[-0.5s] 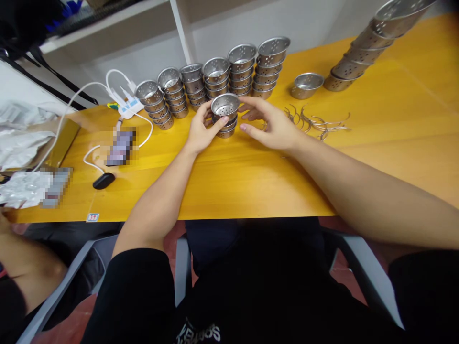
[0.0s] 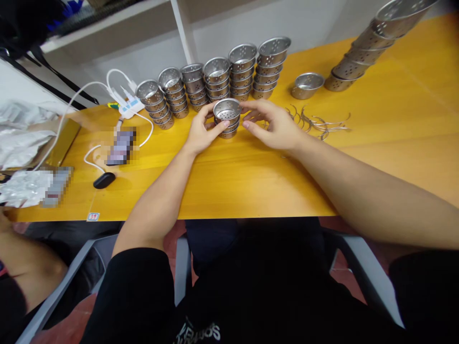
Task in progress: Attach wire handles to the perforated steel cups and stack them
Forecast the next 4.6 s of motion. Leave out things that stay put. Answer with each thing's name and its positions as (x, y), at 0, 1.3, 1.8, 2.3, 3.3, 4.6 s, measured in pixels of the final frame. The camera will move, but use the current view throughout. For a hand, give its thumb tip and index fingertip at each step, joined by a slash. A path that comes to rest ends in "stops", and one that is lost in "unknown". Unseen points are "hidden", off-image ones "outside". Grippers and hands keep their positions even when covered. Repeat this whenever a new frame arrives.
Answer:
perforated steel cup: (307, 86) (307, 86) (304, 85) (299, 87) (233, 112) (233, 117)
left hand: (226, 127)/(221, 105) (228, 130)/(222, 108) (221, 124)/(210, 104) (219, 121)/(209, 101) (237, 132)/(235, 94) (240, 131)/(246, 101)
right hand: (239, 133)/(232, 108) (246, 122)/(239, 99) (291, 100)/(297, 87) (299, 93)/(296, 90) (232, 142)/(221, 122) (241, 133)/(234, 122)

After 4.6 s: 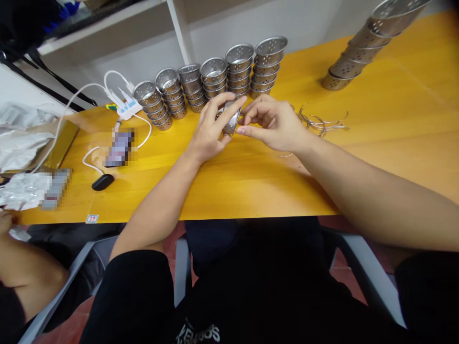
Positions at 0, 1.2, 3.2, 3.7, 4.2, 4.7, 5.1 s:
perforated steel cup: (230, 118) (206, 99) (218, 93) stops
perforated steel cup: (397, 14) (397, 14) hidden (388, 22) (345, 16) (234, 113) (233, 115)
left hand: (238, 131)/(243, 101) (213, 113)/(203, 97) (217, 118)/(205, 101) (217, 116)/(205, 100) (216, 116)/(198, 80) (236, 128)/(230, 97) (240, 132)/(235, 103)
right hand: (238, 134)/(232, 123) (235, 134)/(230, 106) unknown

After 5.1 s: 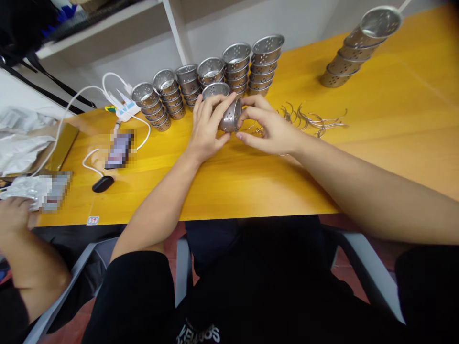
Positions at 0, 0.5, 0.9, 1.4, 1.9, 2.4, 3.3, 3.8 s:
short stack of perforated steel cups: (218, 126) (218, 126) (218, 126) (218, 126) (218, 126) (218, 126) (224, 132) (224, 134)
perforated steel cup: (215, 92) (215, 92) (215, 92) (215, 92) (215, 92) (215, 92) (223, 114) (224, 116)
perforated steel cup: (230, 115) (230, 116) (231, 117) (220, 111) (209, 104) (197, 97) (220, 98) (221, 101)
left hand: (238, 132)/(233, 102) (232, 125)/(235, 99) (234, 124)/(237, 105) (231, 128)/(219, 97) unknown
right hand: (230, 140)/(224, 125) (236, 131)/(242, 125) (237, 129)/(241, 128) (240, 137)/(241, 132) (244, 133)/(246, 122) (234, 142)/(228, 126) (230, 138)/(221, 98) (230, 141)/(220, 103)

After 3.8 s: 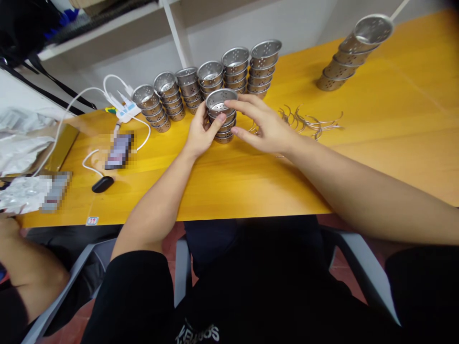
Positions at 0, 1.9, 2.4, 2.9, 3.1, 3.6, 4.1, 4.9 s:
short stack of perforated steel cups: (224, 136) (294, 89) (282, 84) stops
perforated steel cup: (224, 118) (312, 58) (297, 47) stops
perforated steel cup: (221, 103) (318, 45) (301, 36) stops
perforated steel cup: (372, 32) (372, 32) (372, 32) (370, 31) (372, 36) (343, 26) (224, 127) (222, 123)
perforated steel cup: (358, 46) (358, 46) (358, 46) (358, 46) (350, 48) (315, 36) (220, 138) (225, 142)
left hand: (218, 120)/(217, 99) (229, 137)/(227, 116) (229, 137)/(227, 117) (229, 138)/(228, 119) (229, 138)/(228, 120) (228, 138)/(227, 116) (234, 147)/(228, 112) (227, 137)/(222, 112)
right hand: (229, 142)/(219, 105) (286, 96)/(305, 69) (292, 86)/(311, 56) (325, 75)/(344, 49) (328, 76)/(337, 56) (309, 70)/(319, 57) (227, 145)/(229, 135) (230, 141)/(225, 133)

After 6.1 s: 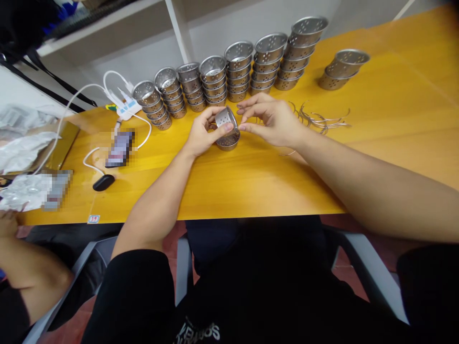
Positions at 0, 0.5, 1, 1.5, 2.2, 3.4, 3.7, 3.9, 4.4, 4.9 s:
perforated steel cup: (226, 121) (207, 117) (212, 120) (216, 124) stops
perforated steel cup: (229, 141) (229, 141) (229, 141) (230, 131) (232, 118) (230, 118) (226, 113) (214, 107) (204, 109) (219, 117)
left hand: (228, 130)/(226, 111) (218, 123)/(202, 104) (222, 133)/(209, 110) (217, 123)/(212, 102) (237, 140)/(234, 101) (236, 137)/(233, 103) (232, 133)/(225, 100) (223, 124)/(208, 94) (211, 117)/(198, 102) (223, 132)/(212, 106)
right hand: (235, 130)/(230, 122) (261, 126)/(263, 124) (265, 124)/(263, 122) (237, 142)/(234, 141) (229, 139)/(228, 134) (236, 128)/(228, 118) (240, 130)/(236, 125) (239, 132)/(236, 124) (248, 132)/(256, 128) (242, 129)/(239, 120)

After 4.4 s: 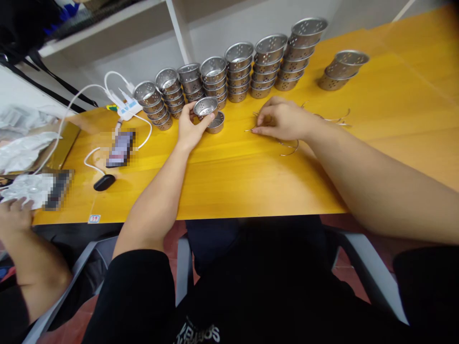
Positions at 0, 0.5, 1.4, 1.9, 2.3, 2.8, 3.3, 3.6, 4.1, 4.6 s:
perforated steel cup: (216, 123) (216, 123) (230, 132) (227, 130) (221, 125) (221, 125) (220, 126) hidden hidden hidden
perforated steel cup: (205, 109) (219, 117) (227, 120) (226, 118) (219, 114) (218, 114) (219, 114) hidden hidden hidden
perforated steel cup: (349, 62) (349, 62) (349, 62) (349, 62) (349, 62) (337, 69) (288, 54) (231, 117) stops
left hand: (212, 117)/(198, 102) (223, 132)/(213, 106) (227, 135)/(224, 108) (225, 133)/(219, 106) (220, 129)/(205, 99) (224, 127)/(209, 99) (229, 129)/(212, 87) (239, 140)/(233, 97) (238, 136)/(236, 105) (237, 139)/(236, 103)
right hand: (249, 132)/(257, 128) (243, 129)/(239, 120) (235, 127)/(230, 121) (236, 131)/(228, 109) (316, 72)/(327, 47) (330, 89)/(343, 61) (282, 77)/(282, 67) (225, 143)/(227, 128) (234, 140)/(235, 130) (233, 137)/(230, 127)

